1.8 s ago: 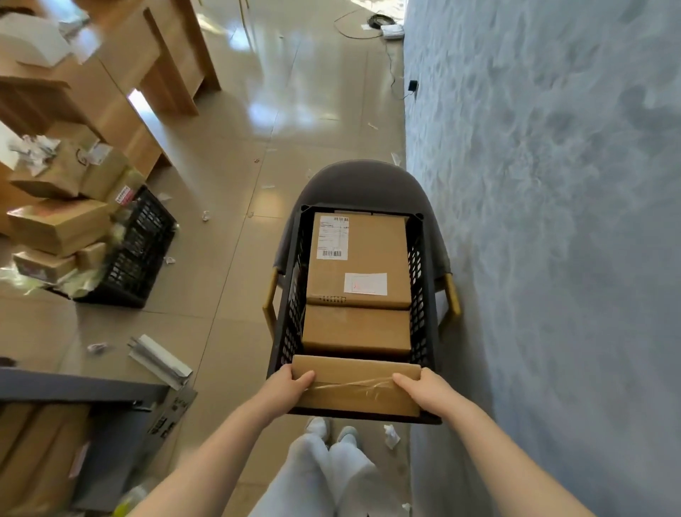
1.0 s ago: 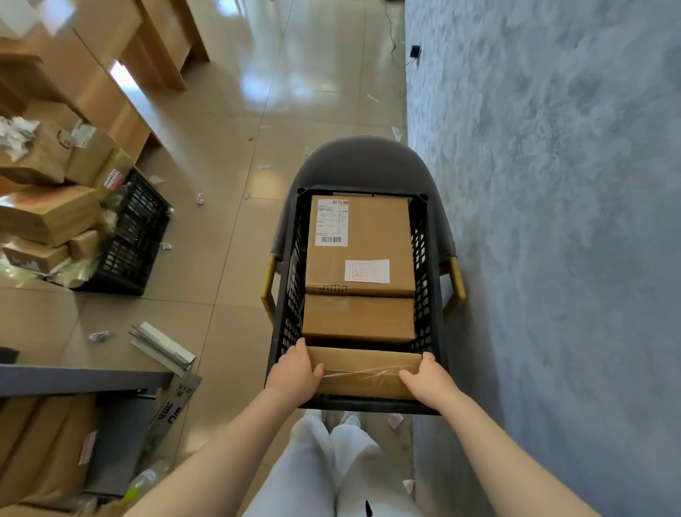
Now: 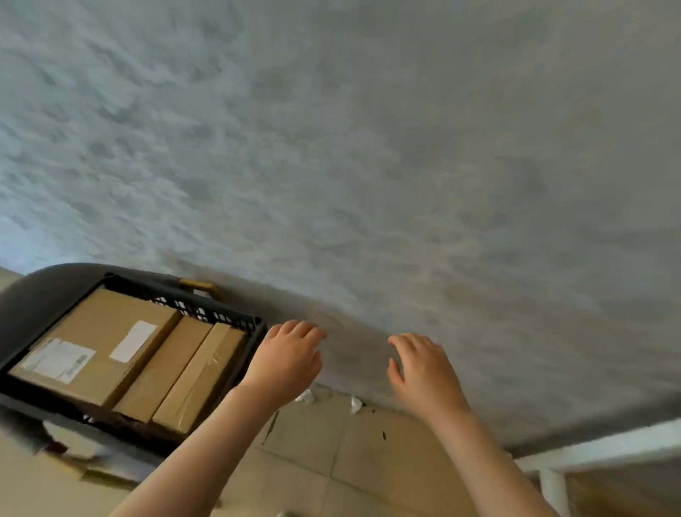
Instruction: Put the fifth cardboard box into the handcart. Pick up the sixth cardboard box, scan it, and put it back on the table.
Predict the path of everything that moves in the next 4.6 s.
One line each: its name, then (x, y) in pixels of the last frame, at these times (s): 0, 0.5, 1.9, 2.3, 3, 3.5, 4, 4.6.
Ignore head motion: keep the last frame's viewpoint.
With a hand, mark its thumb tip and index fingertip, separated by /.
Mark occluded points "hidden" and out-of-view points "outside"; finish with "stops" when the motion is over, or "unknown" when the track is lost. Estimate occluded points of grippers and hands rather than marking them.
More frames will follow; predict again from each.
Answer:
left hand: (322, 348)/(328, 330) outside unknown
right hand: (394, 365)/(391, 349) outside unknown

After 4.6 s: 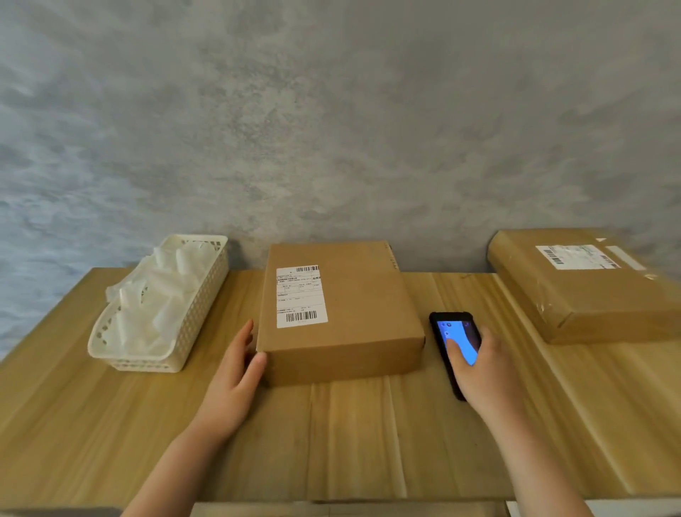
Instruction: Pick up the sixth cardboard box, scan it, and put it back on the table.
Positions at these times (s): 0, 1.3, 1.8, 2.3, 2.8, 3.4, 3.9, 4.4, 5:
black handheld scanner: (460, 350) (423, 320) (376, 337) (379, 339) (379, 347) (392, 345) (399, 333) (436, 313) (466, 349)
left hand: (265, 350)/(253, 318) (281, 362)/(264, 323) (281, 362)/(264, 323) (281, 363)/(265, 323) (281, 362)/(262, 323) (282, 363)/(266, 327) (283, 364)/(265, 328) (282, 365)/(267, 331) (281, 362)/(265, 325)
right hand: (450, 342)/(474, 337) (415, 347)/(420, 279) (368, 363)/(380, 299) (369, 369)/(382, 304) (371, 378)/(383, 306) (383, 374)/(394, 303) (392, 356)/(414, 313) (422, 328)/(451, 277) (446, 366)/(486, 333)

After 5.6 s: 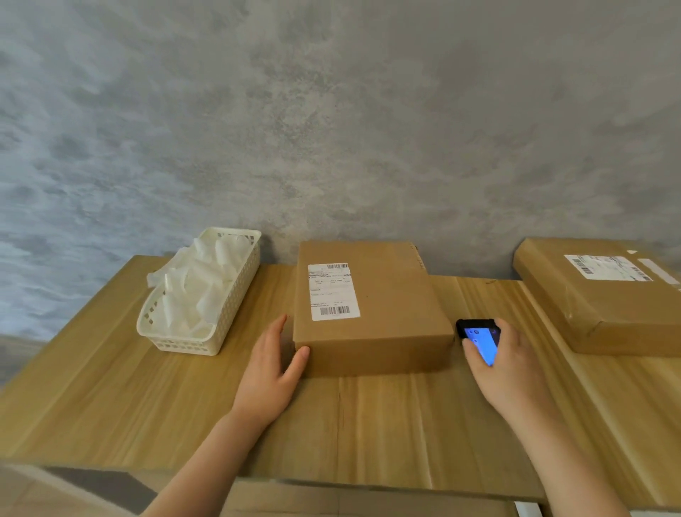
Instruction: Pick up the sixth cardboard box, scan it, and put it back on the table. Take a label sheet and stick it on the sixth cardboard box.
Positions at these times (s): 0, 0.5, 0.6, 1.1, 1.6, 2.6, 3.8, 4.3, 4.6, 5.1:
black handheld scanner: (485, 350) (499, 360) stops
white adhesive label: hidden hidden (178, 258) (178, 258) (172, 263) (264, 272) (334, 323) (330, 295) (331, 297) (329, 305)
left hand: (308, 344)/(284, 312) (177, 279)/(189, 269) (151, 274)/(162, 264) (166, 278)/(179, 268) (162, 274)/(168, 275) (240, 292)/(257, 283) (298, 295)/(306, 303) (326, 282)/(332, 289) (329, 278)/(334, 285) (324, 289)/(326, 294)
right hand: (465, 343)/(497, 323) (295, 283)/(294, 279) (267, 289)/(268, 286) (257, 305)/(260, 304) (262, 305)/(262, 305) (275, 276)/(259, 292) (350, 318)/(334, 320) (337, 292)/(337, 288) (334, 290)/(333, 285) (331, 287)/(330, 289)

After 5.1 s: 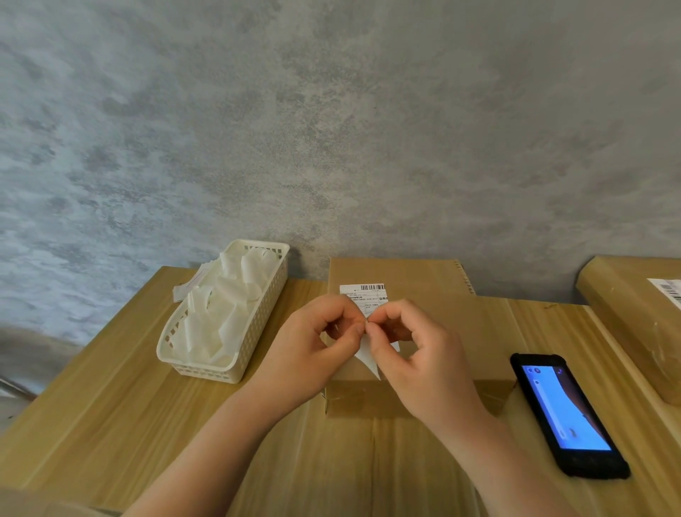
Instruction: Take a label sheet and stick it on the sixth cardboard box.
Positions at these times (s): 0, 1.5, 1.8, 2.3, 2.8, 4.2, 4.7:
white adhesive label: (368, 349) (407, 303) (417, 301) (425, 308) (440, 319) (448, 355) (451, 350)
left hand: (362, 327)/(365, 334) (217, 333)/(204, 318) (217, 306)/(218, 306) (404, 317)/(413, 314) (420, 325)/(427, 329) (429, 338)/(422, 323) (420, 352)/(422, 349)
right hand: (370, 326)/(369, 328) (432, 297)/(424, 297) (442, 295)/(435, 295) (452, 308)/(446, 311) (447, 350)/(445, 341) (476, 345)/(496, 364) (436, 386)/(427, 349)

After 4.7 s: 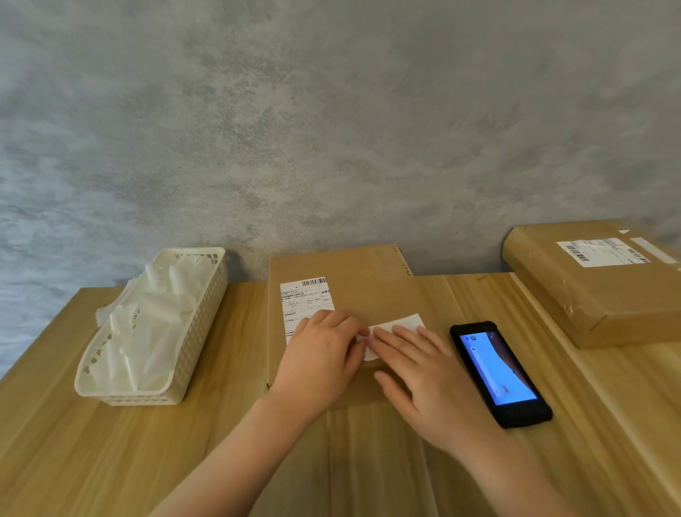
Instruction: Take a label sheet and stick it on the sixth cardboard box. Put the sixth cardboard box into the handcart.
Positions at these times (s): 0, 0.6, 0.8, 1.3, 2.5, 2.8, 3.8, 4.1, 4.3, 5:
flat cardboard box with shipping label: (351, 318) (353, 322) (351, 321) (354, 314) outside outside outside outside outside outside
white adhesive label: (394, 333) (392, 335) (392, 335) (398, 348) outside outside outside outside outside outside
left hand: (362, 339)/(364, 336) (306, 334)/(293, 305) (279, 337)/(260, 325) (287, 350)/(273, 330) unknown
right hand: (379, 371)/(369, 336) (433, 328)/(437, 318) (427, 321)/(426, 331) (429, 342)/(421, 335) outside outside outside outside outside outside

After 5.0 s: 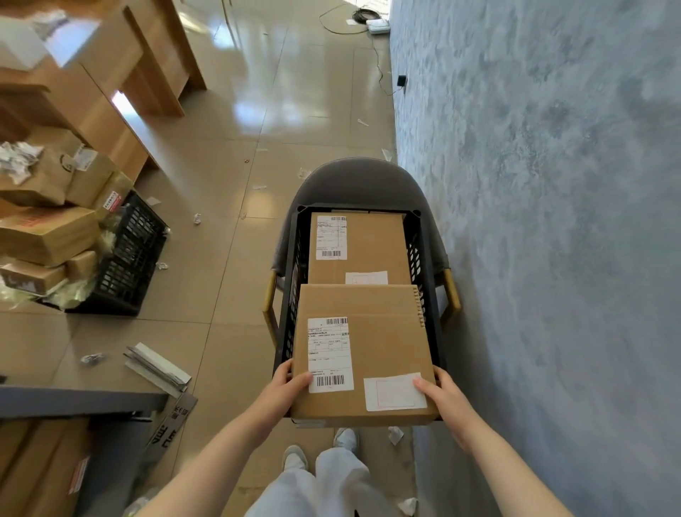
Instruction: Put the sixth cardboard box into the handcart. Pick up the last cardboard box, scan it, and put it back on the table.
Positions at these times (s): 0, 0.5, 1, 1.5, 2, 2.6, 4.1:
left hand: (312, 372)/(301, 358) (317, 354)/(305, 316) (341, 421)/(365, 396) outside unknown
right hand: (411, 378)/(424, 365) (434, 370)/(455, 350) outside outside unknown

